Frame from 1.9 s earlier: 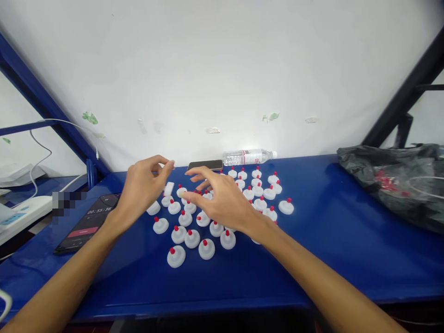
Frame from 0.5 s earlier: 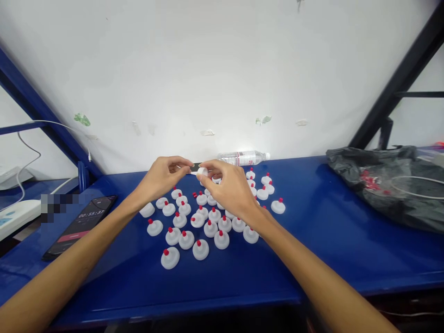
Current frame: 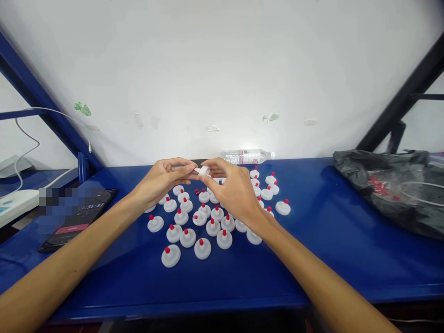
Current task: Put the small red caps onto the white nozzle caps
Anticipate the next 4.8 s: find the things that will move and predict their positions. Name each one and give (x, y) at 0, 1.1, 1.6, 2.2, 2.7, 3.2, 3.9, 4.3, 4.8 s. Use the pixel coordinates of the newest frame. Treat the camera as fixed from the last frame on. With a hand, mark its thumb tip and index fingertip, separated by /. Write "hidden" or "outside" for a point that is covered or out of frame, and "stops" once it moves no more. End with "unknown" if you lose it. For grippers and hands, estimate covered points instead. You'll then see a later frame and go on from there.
white nozzle cap: (203, 172) (199, 172) (189, 186) stops
white nozzle cap: hidden hidden hidden (150, 196) (206, 170) stops
small red cap: (196, 169) (193, 169) (188, 180) (188, 180) hidden hidden hidden hidden hidden
left hand: (196, 166)/(197, 168) (196, 166)/(190, 170) (186, 178)/(182, 174) (164, 180)/(159, 174) (199, 170)/(193, 173) (199, 194)/(196, 189) (200, 195)/(196, 190) (200, 187)/(195, 184) (201, 170)/(197, 169)
right hand: (200, 175)/(200, 166) (207, 167)/(203, 160) (209, 172)/(202, 168) (207, 174)/(199, 173) (198, 174)/(198, 164) (203, 171)/(202, 165) (201, 175)/(200, 169) stops

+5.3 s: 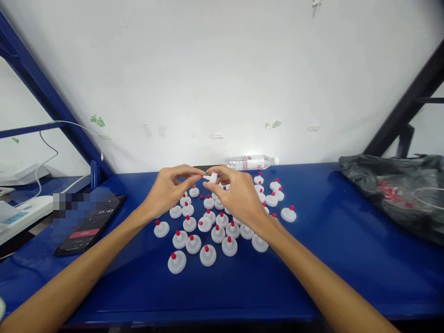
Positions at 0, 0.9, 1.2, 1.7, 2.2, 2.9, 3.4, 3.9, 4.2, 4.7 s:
white nozzle cap: (212, 178) (207, 185) (209, 183) (209, 189) (206, 188) (206, 183) (199, 184) (196, 202) (199, 202) (198, 207)
small red cap: (204, 176) (198, 183) (200, 181) hidden hidden hidden hidden hidden (198, 196) (199, 200)
left hand: (204, 177)/(202, 176) (203, 176)/(199, 181) (203, 175)/(201, 180) (207, 191)/(199, 195) (205, 190)/(198, 191) (201, 189)/(195, 187) (197, 186)/(189, 185) (198, 197)/(193, 192) (199, 197)/(194, 194) (187, 187)/(179, 187)
right hand: (207, 183)/(206, 172) (195, 188)/(193, 181) (195, 186)/(195, 175) (207, 191)/(196, 181) (195, 191)/(195, 180) (196, 185)/(197, 180) (216, 174)/(209, 178) (213, 178)/(206, 179) (211, 180)/(205, 181) (211, 183)/(205, 188)

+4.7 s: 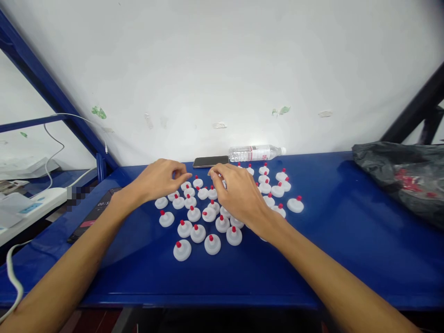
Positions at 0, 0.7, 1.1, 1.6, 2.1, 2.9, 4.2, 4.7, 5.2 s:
white nozzle cap: (161, 202) (159, 200) (189, 172) (224, 165) (220, 168) (217, 173) (211, 183) (209, 171) (200, 186)
small red cap: hidden hidden hidden hidden (205, 187) (206, 166) (202, 181) (202, 169) (200, 181)
left hand: (190, 178)/(182, 179) (160, 202)/(150, 202) (188, 170)/(169, 185) (210, 184)/(208, 181) (209, 188)/(206, 184) (206, 168)/(204, 166) (207, 188)/(202, 186) (202, 166)/(201, 169) (203, 182)/(198, 180)
right hand: (214, 173)/(209, 178) (201, 194)/(210, 205) (193, 189)/(196, 158) (213, 166)/(217, 162) (210, 170)/(214, 166) (208, 177)/(212, 172) (208, 187)/(201, 176) (198, 178)/(203, 160) (224, 153)/(220, 145)

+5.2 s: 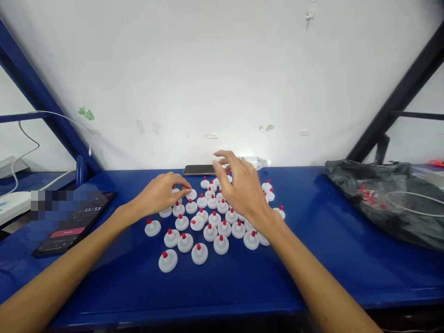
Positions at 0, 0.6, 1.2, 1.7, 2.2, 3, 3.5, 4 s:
white nozzle cap with red tip: (197, 223) (197, 223) (197, 223) (198, 221) (195, 228) (184, 221) stops
white nozzle cap with red tip: (280, 213) (280, 213) (280, 213) (280, 213) (280, 213) (280, 213) (280, 213) (269, 215)
left hand: (193, 191)/(189, 188) (186, 176)/(182, 175) (197, 193)/(186, 197) (200, 224)/(199, 226) (201, 225)/(202, 226) (190, 173)/(186, 177) (167, 167)/(163, 164) (168, 167)/(167, 166)
right hand: (215, 164)/(213, 156) (228, 157)/(219, 163) (255, 147)/(243, 154) (248, 150)/(239, 162) (245, 151)/(237, 165) (247, 150)/(239, 163) (282, 152)/(265, 170) (252, 158)/(233, 169)

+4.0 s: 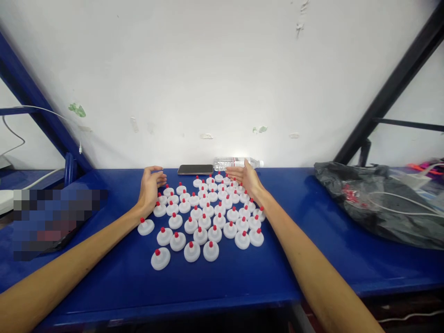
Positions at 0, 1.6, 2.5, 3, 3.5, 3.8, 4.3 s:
left hand: (162, 166)/(161, 166) (156, 165)/(155, 165) (152, 165)/(151, 165) (152, 164)/(148, 164) (152, 165)/(147, 165) (153, 167)/(149, 166) (158, 169)/(157, 169)
right hand: (245, 159)/(227, 170) (290, 158)/(289, 159) (284, 160)/(285, 161) unknown

